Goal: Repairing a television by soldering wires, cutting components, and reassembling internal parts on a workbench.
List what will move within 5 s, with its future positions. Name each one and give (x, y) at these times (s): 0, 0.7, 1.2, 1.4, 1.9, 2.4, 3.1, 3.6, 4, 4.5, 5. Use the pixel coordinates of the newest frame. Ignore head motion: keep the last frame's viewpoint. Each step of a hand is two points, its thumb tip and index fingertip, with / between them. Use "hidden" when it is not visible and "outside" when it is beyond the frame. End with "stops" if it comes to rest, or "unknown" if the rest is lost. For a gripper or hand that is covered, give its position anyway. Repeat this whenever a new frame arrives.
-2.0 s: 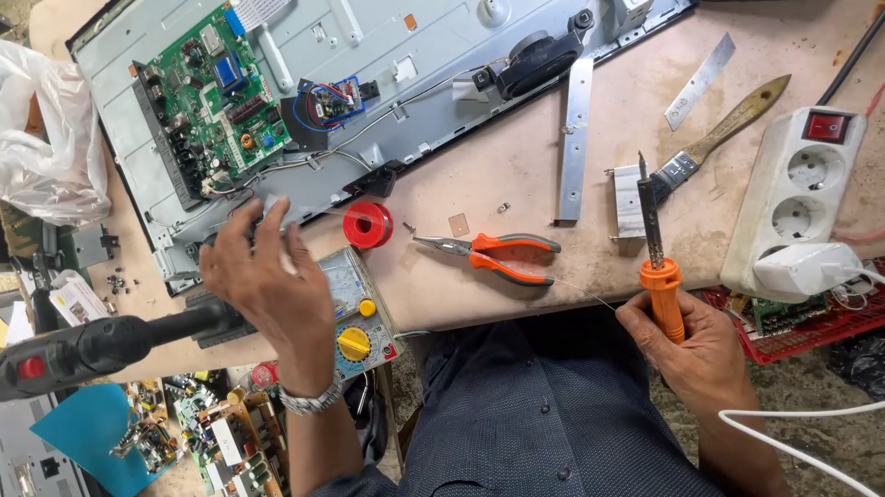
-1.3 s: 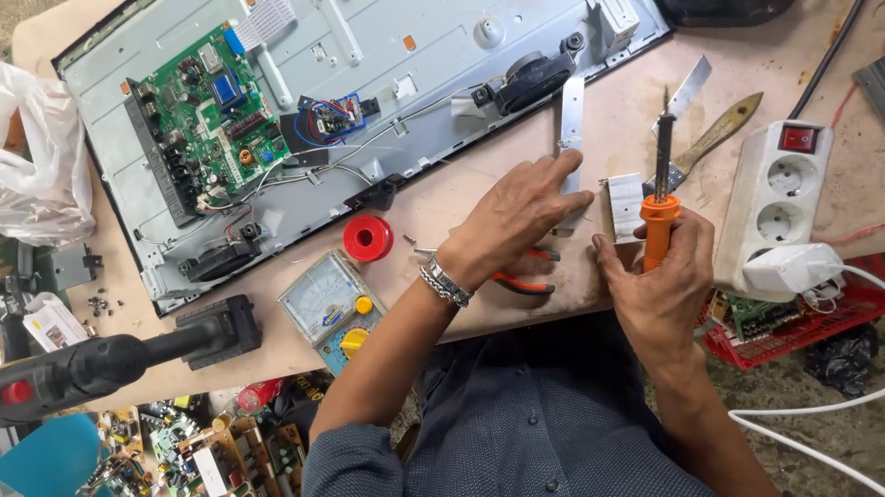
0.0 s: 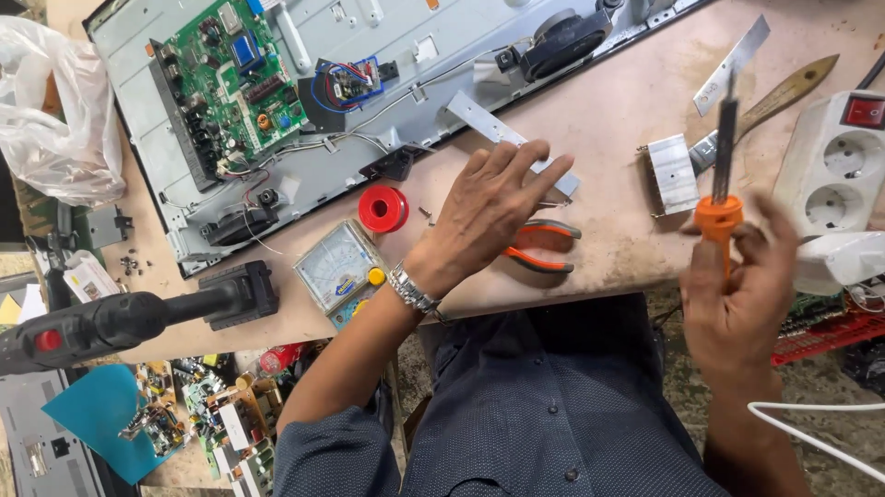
orange soldering iron: (718, 215) (685, 266) (679, 262) (677, 260) (662, 255) (658, 253) (658, 255) (658, 253) (658, 252) (701, 260) (678, 240)
thin solder wire: (392, 161) (393, 163) (394, 161) (402, 155) (399, 154) (399, 153) (398, 156) (397, 155) (398, 154) (318, 180) (367, 179)
left hand: (549, 197)/(565, 162) (541, 228)/(544, 209) (534, 200)/(534, 193) (548, 218)/(537, 195) (540, 199)/(539, 194) (544, 197)/(539, 193) (542, 196)/(539, 192) (547, 196)/(541, 192) (548, 194)/(542, 191) (439, 204)/(438, 200) (517, 197)/(509, 189)
right hand: (702, 239)/(715, 221) (699, 302)/(709, 262) (716, 279)/(696, 253) (713, 274)/(694, 254) (698, 267)/(679, 245) (690, 266)/(675, 242) (686, 264)/(674, 244) (692, 264)/(674, 242) (690, 263)/(674, 244) (733, 280)/(723, 255) (709, 259)/(695, 223)

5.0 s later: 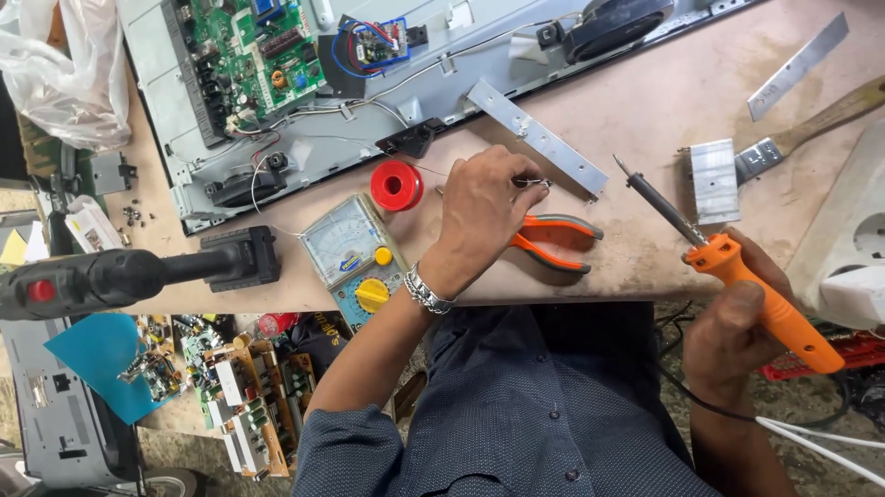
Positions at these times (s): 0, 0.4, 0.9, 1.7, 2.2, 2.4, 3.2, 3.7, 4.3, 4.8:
orange soldering iron: (716, 257) (674, 213) (621, 151) (603, 148) (630, 187) (628, 201) (654, 257) (654, 268) stops
long aluminium bar with holes: (538, 137) (538, 137) (531, 135) (523, 123) (540, 111) stops
thin solder wire: (387, 155) (383, 151) (380, 150) (364, 156) hidden hidden hidden hidden hidden hidden
tiny electronic component: (543, 182) (547, 184) (539, 189) (524, 150) (542, 206) (540, 211) (538, 199) stops
left hand: (545, 190)/(537, 181) (541, 189)/(537, 186) (535, 196)/(532, 192) (533, 160)/(527, 150) (542, 215)/(542, 207) (541, 215)/(540, 209) (536, 208)/(531, 195) stops
right hand: (749, 282)/(736, 241) (651, 254)/(670, 220) (604, 202)/(590, 185) (562, 207)/(569, 179) (576, 229)/(592, 216) (578, 244)/(592, 229) (677, 281)/(673, 234) (691, 281)/(665, 254) stops

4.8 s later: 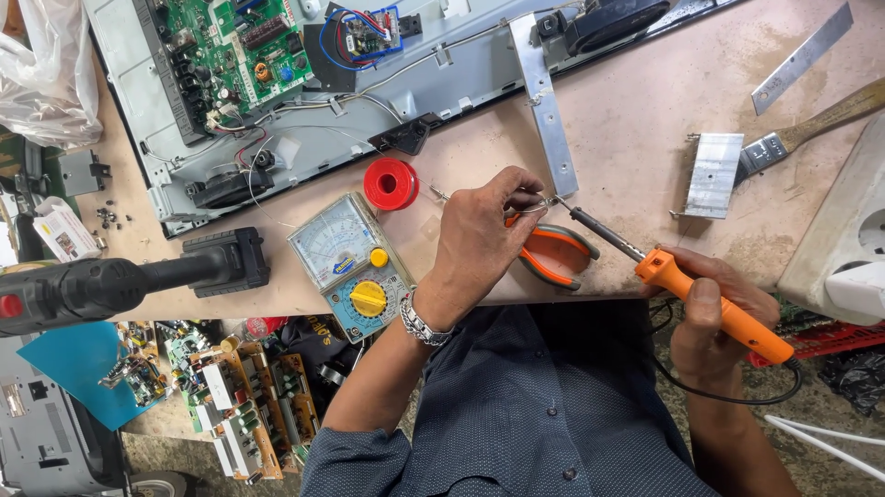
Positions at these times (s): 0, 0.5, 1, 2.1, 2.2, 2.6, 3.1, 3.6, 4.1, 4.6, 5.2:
right hand: (698, 280)/(670, 252) (692, 279)/(663, 254) (689, 280)/(659, 260) (692, 275)/(659, 254) (693, 276)/(660, 253) (693, 280)/(659, 270) (696, 282)/(671, 258) (698, 279)/(668, 259) (700, 277)/(673, 248) stops

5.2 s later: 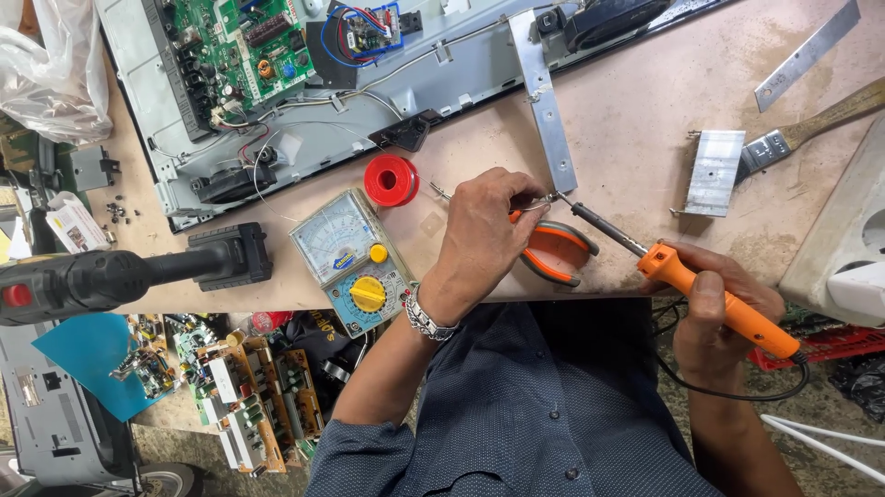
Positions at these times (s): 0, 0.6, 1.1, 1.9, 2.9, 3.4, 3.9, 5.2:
orange soldering iron: (660, 262) (662, 261) (664, 264) (725, 376) (666, 246) (660, 246) (666, 247) (657, 248)
thin solder wire: hidden hidden hidden (444, 193) (371, 137) stops
left hand: (543, 207)/(543, 200) (526, 199)/(540, 192) (540, 203)/(540, 201) (545, 204)/(546, 188) (501, 196)/(516, 184) (501, 194)/(515, 183) (500, 193)/(517, 182) (503, 194)/(523, 183)
right hand: (701, 272)/(672, 245) (706, 269)/(671, 241) (706, 278)/(675, 248) (771, 389)/(730, 354) (704, 246)/(680, 238) (698, 246)/(671, 238) (706, 252)/(676, 242) (695, 250)/(668, 241)

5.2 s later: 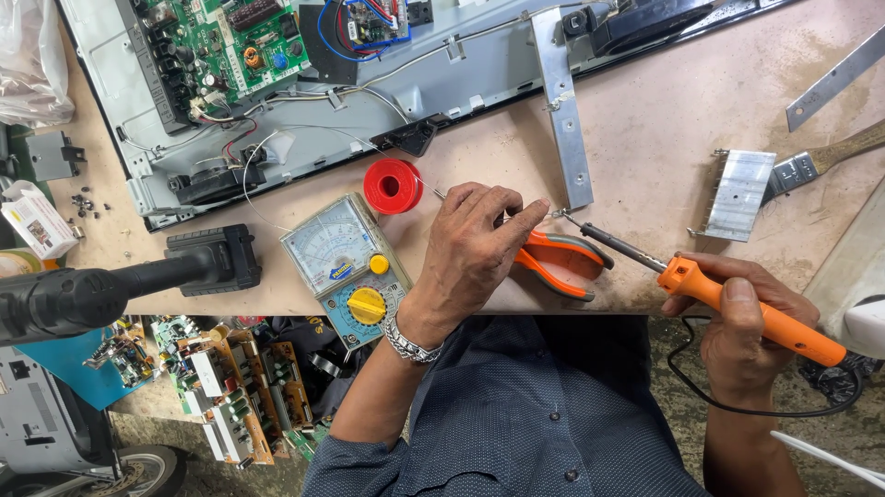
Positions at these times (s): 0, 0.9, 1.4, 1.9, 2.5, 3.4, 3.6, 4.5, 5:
orange soldering iron: (680, 276) (676, 293) (704, 300) (655, 308) (645, 307) stops
thin solder wire: (376, 149) hidden hidden (357, 136) stops
left hand: (521, 213)/(544, 204) (520, 230)/(526, 219) (548, 295)/(557, 247) (521, 233)/(535, 221) (534, 222)/(546, 202) (535, 220)/(547, 198) stops
right hand: (723, 284)/(691, 268) (726, 312)/(692, 277) (761, 332)/(723, 282) (712, 334)/(668, 296) (691, 336)/(663, 304) stops

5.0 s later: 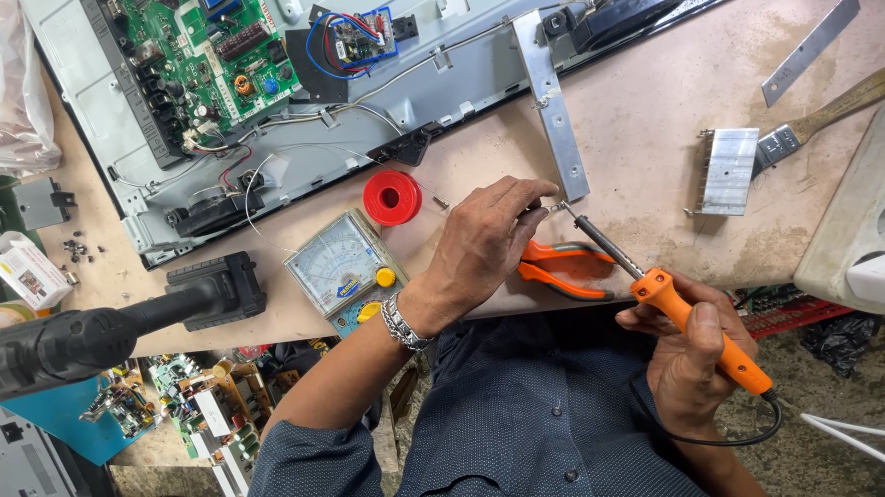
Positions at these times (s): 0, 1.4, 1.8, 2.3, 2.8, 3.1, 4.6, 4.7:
orange soldering iron: (653, 287) (665, 278) (658, 277) (680, 279) (706, 328) (768, 399) hidden hidden
thin solder wire: (355, 150) (356, 155) (350, 154) (353, 153) (352, 155) (361, 166) (324, 155) (324, 155)
left hand: (544, 214)/(555, 194) (549, 212)/(557, 193) (545, 210)/(554, 195) (547, 208)/(556, 190) (523, 204)/(541, 190) (529, 208)/(545, 197) (559, 167)/(608, 148) (569, 154)/(583, 160)
right hand: (702, 309)/(668, 281) (709, 294)/(681, 263) (703, 295)/(675, 265) (724, 302)/(697, 270) (767, 354)/(717, 311) (819, 410)/(771, 378) (825, 386)/(822, 377) (781, 387)/(780, 377)

